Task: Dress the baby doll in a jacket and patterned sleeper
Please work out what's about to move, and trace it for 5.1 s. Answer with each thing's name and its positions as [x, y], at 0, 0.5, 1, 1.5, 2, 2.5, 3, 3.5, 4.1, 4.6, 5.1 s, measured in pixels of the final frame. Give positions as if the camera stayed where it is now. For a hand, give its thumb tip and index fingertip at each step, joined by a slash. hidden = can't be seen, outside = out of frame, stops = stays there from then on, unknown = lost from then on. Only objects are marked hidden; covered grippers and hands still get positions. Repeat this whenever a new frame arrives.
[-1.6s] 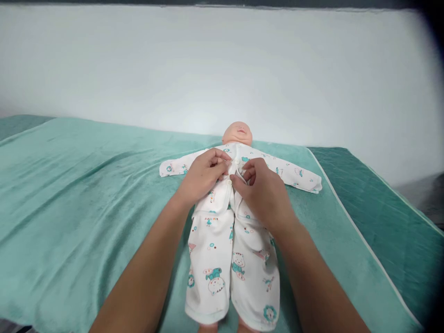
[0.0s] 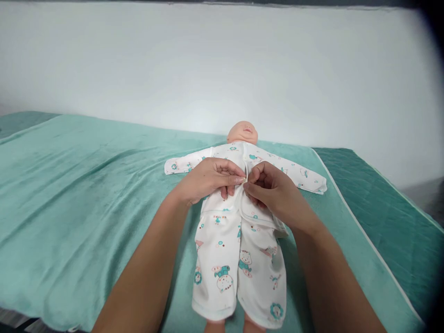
left hand: [245, 180]/[245, 180] [246, 180]/[245, 180] [246, 181]/[240, 180] [245, 183]/[241, 182] [246, 184]/[242, 182] [245, 183]/[242, 183] [248, 184]/[241, 183] [249, 181]/[241, 179] [245, 186]/[240, 179] [244, 189]/[238, 177] [241, 188]/[241, 178]
right hand: [244, 182]/[255, 183] [243, 182]/[252, 180] [247, 180]/[253, 179] [247, 182]/[249, 186] [248, 182]/[252, 189] [250, 182]/[248, 183] [249, 183]/[246, 182] [247, 188]/[245, 184] [244, 191]/[242, 183] [245, 182]/[246, 183] [246, 181]/[247, 185]

